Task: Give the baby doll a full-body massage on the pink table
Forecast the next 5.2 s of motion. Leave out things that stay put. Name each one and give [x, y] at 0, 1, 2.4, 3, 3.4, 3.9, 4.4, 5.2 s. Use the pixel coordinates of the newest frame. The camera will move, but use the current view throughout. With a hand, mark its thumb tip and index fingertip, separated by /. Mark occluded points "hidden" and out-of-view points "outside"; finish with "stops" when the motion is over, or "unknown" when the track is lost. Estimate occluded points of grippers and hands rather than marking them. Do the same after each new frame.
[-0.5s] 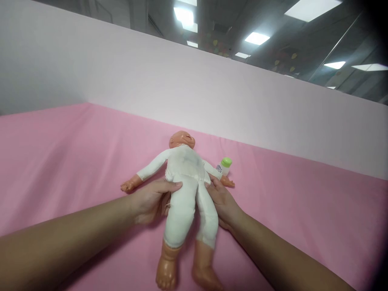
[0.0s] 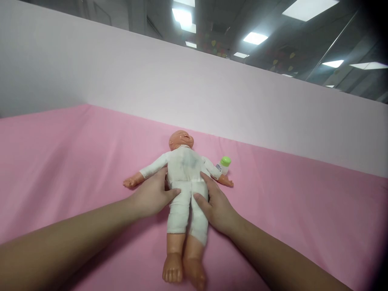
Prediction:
baby doll in white outfit: [186, 181] [185, 190] [181, 200] [183, 198] stops
left hand: [181, 189]/[178, 173] [183, 199]/[170, 208] [186, 142]/[183, 138] [191, 145]/[187, 140] stops
right hand: [196, 194]/[203, 172] [193, 209]/[194, 213] unknown

